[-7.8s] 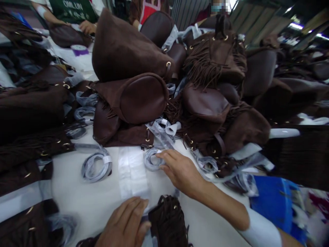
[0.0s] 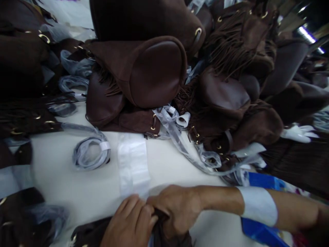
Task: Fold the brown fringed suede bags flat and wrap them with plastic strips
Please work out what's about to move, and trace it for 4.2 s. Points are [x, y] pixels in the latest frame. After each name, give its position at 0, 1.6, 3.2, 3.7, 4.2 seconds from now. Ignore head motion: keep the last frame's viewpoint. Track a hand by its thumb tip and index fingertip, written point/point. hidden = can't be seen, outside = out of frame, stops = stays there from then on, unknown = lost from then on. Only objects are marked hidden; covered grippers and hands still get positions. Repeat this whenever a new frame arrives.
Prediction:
brown fringed suede bag with plastic band: [149, 233] outside hidden hidden hidden
right hand: [168, 239]/[156, 222] outside outside unknown

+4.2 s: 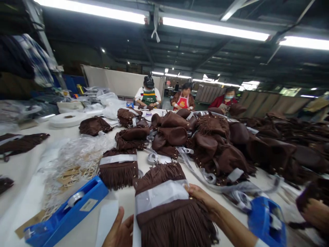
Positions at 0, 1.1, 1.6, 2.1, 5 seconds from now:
brown fringed suede bag with plastic band: [169, 206] [120, 161] [121, 158] [120, 161] [120, 161]
brown fringed suede bag: [133, 136] [133, 136] [130, 133] [148, 105] [168, 244]
left hand: [127, 202]/[141, 203] [108, 153]/[105, 151] [127, 155]/[128, 146] [127, 156]/[128, 147] [159, 209]/[149, 223]
right hand: [185, 185]/[178, 190] [131, 152]/[134, 153] [137, 127]/[137, 127] [159, 102]/[159, 102] [213, 219]/[218, 231]

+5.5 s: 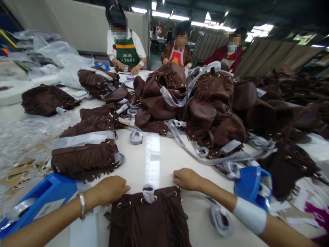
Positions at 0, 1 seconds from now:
brown fringed suede bag: [149, 220] [148, 209]
left hand: [130, 188]/[125, 194] [149, 193]/[154, 190]
right hand: [178, 182]/[176, 184] [155, 165]/[155, 171]

